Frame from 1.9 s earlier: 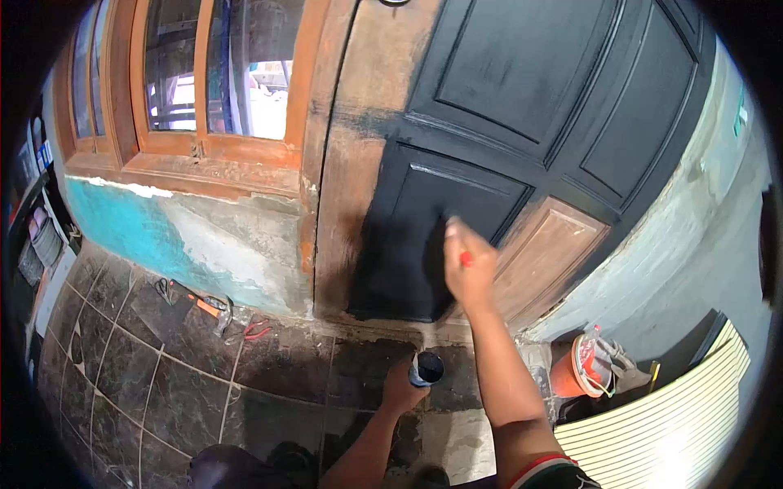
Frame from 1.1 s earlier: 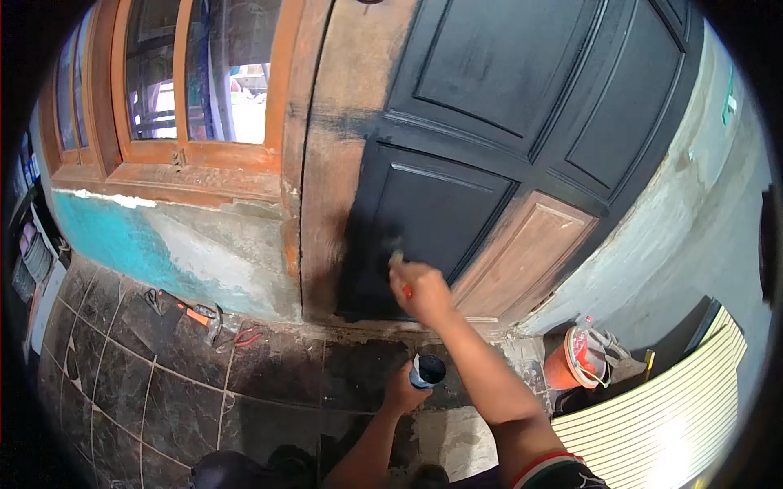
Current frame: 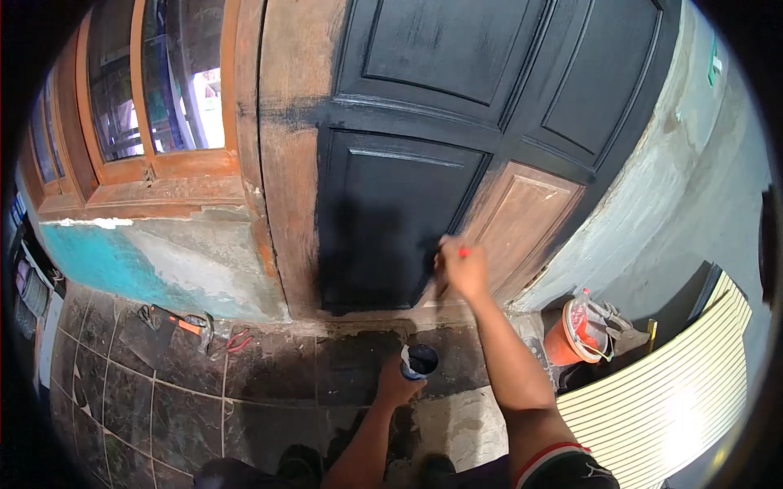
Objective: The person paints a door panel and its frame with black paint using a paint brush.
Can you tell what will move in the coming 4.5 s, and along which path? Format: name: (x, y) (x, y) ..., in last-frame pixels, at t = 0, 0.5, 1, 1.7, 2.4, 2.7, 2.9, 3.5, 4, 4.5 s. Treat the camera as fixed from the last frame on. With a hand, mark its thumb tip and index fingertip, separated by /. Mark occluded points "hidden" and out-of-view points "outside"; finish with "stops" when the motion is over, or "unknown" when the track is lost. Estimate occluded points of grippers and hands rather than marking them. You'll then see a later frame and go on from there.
red-handled paint brush: (450, 252) (402, 267) (359, 253) (410, 324) (494, 265) (439, 293) (423, 298) (492, 268) (527, 226) (463, 283)
small can of black paint: (420, 362) (418, 362) (414, 360) (402, 380) (393, 364) (402, 318) (401, 317) (439, 263) (438, 256) (412, 256)
left hand: (425, 382)/(410, 356) (424, 383)/(407, 355) (422, 378)/(409, 353) (412, 395)/(392, 372) (408, 375)/(391, 356) (417, 333)/(396, 301) (423, 331)/(395, 297) (450, 290)/(436, 258) (449, 282)/(434, 251) (421, 282)/(407, 251)
right hand: (444, 239)/(441, 253) (391, 256)/(397, 266) (351, 248)/(358, 256) (399, 329)/(416, 332) (494, 259)/(495, 263) (438, 298)/(441, 296) (422, 304)/(428, 300) (491, 270)/(491, 270) (527, 231)/(523, 222) (462, 284)/(466, 279)

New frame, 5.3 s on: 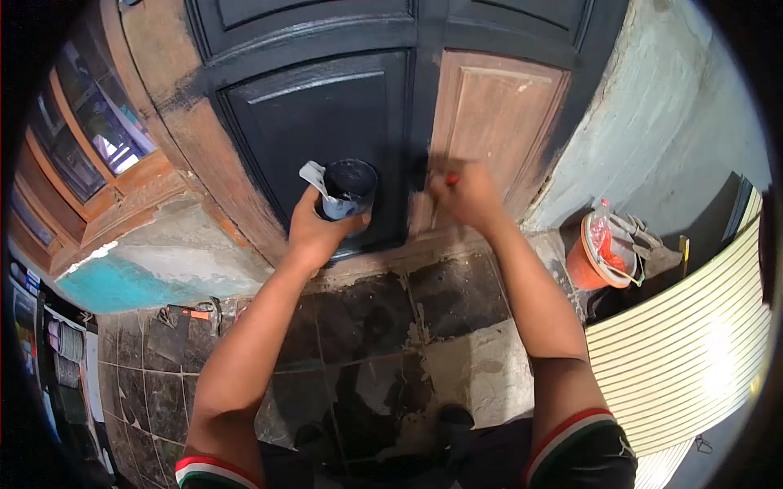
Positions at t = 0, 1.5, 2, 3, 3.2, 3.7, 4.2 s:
red-handled paint brush: (437, 176) (432, 125) (422, 242) (429, 210) (442, 160) (426, 234) (410, 242)
small can of black paint: (349, 188) (334, 193) (330, 187) (332, 192) (333, 195) stops
left hand: (367, 219)/(346, 186) (352, 221)/(329, 188) (350, 217)/(327, 181) (350, 222)/(328, 188) stops
right hand: (435, 179)/(437, 169) (431, 135)/(426, 115) (422, 235)/(426, 231) (424, 210)/(422, 204) (438, 182)/(442, 162) (424, 236)/(428, 233) (406, 252)/(404, 237)

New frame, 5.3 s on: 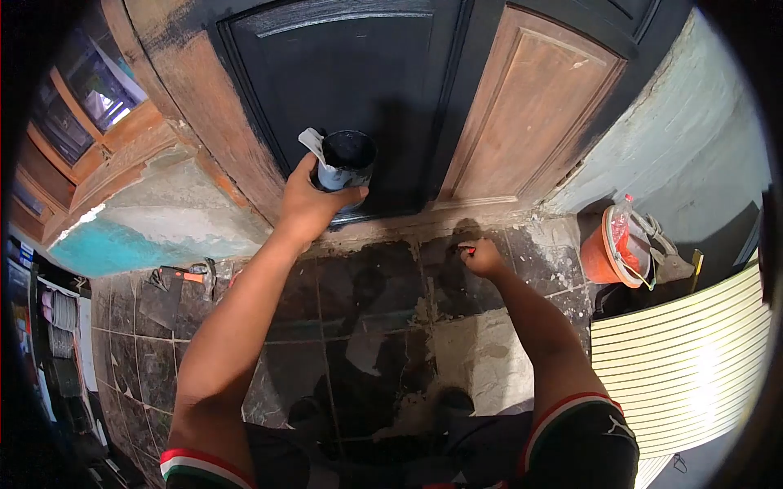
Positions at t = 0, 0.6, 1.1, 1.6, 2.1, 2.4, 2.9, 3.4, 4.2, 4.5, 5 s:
red-handled paint brush: (465, 249) (496, 188) (526, 106) (503, 142) (453, 212) (501, 117) (438, 218) (447, 209) (443, 237) (457, 215) (449, 206)
small can of black paint: (345, 160) (345, 160) (353, 164) (352, 160) (352, 163) (338, 169) (310, 185) (332, 181) (342, 235) (303, 276) (300, 280)
left hand: (363, 192)/(342, 157) (365, 192)/(345, 157) (372, 197)/(347, 154) (374, 195)/(349, 152) (374, 194)/(347, 155) (356, 201)/(331, 161) (330, 211)/(308, 183) (353, 213)/(332, 178) (361, 272)/(337, 217) (315, 302)/(297, 256) (315, 309)/(295, 270)
right hand: (462, 253)/(461, 247) (498, 186)/(497, 189) (520, 126)/(528, 104) (499, 140)/(493, 131) (457, 218)/(454, 207) (490, 142)/(493, 122) (440, 228)/(440, 225) (443, 205)/(444, 203) (449, 236)/(444, 237) (463, 220)/(456, 215) (457, 211)/(450, 205)

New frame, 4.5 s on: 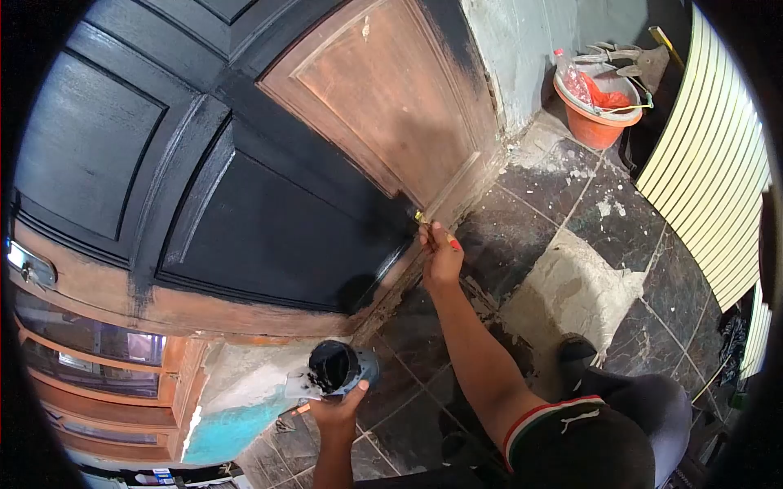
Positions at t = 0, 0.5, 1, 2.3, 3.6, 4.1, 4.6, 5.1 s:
red-handled paint brush: (428, 224) (412, 226) (423, 238) (422, 242) (426, 249) (436, 250) (439, 243) (438, 226)
small can of black paint: (339, 369) (348, 369) (355, 366) (368, 360) (373, 360) (372, 361) (375, 356) (378, 316)
left hand: (359, 381)/(326, 359) (370, 382)/(341, 364) (378, 378)/(348, 361) (392, 371)/(363, 355) (396, 372)/(367, 355) (395, 373)/(367, 357) (400, 369)/(372, 355) (404, 323)/(378, 311)
right hand: (436, 223)/(429, 223) (419, 226)/(413, 223) (421, 234)/(423, 236) (418, 238)/(422, 239) (427, 244)/(427, 241) (430, 249)/(431, 248) (438, 240)/(438, 241) (438, 222)/(437, 224)

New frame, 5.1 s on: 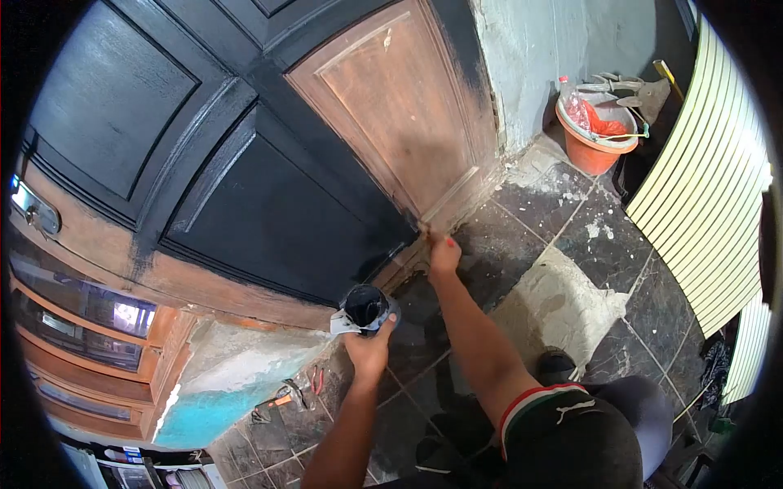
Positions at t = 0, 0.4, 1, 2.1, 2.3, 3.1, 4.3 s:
red-handled paint brush: (432, 232) (403, 211) (387, 177) (401, 131) (391, 196) (408, 142) (417, 119)
small can of black paint: (367, 309) (375, 306) (350, 272) (385, 227) (390, 239) (392, 225) (386, 186)
left hand: (392, 318)/(368, 304) (399, 313)/(376, 301) (374, 279)/(344, 266) (410, 240)/(366, 224) (422, 245)/(368, 226) (414, 231)/(364, 217) (415, 195)/(375, 181)
right hand: (432, 228)/(431, 230) (408, 207)/(406, 210) (382, 168)/(378, 183) (401, 120)/(412, 127) (390, 207)/(399, 201) (400, 146)/(403, 149) (420, 116)/(411, 118)

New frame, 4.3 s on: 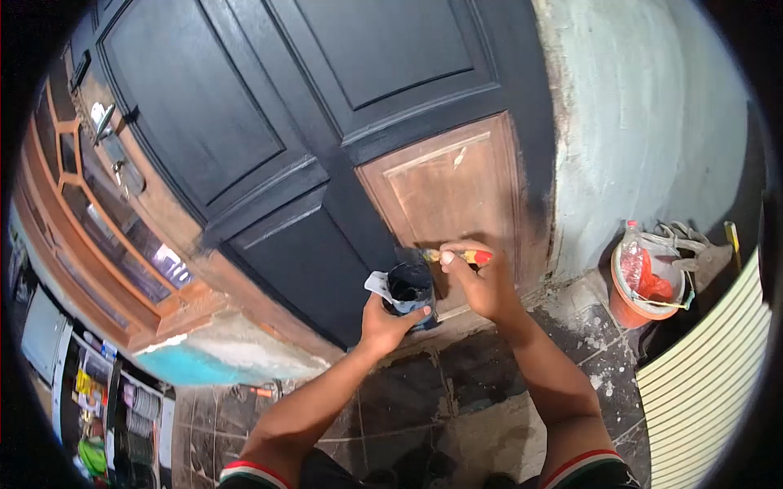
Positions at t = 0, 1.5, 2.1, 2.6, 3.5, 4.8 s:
red-handled paint brush: (445, 256) (407, 192) (385, 184) (390, 179) (397, 186) (388, 195)
left hand: (427, 308)/(404, 280) (413, 317)/(392, 289) (414, 319)/(391, 291) stops
right hand: (447, 256)/(443, 251) (410, 191)/(409, 186) (383, 185)/(385, 179) (386, 183)/(386, 177) (394, 187)/(398, 179) (389, 198)/(391, 190)

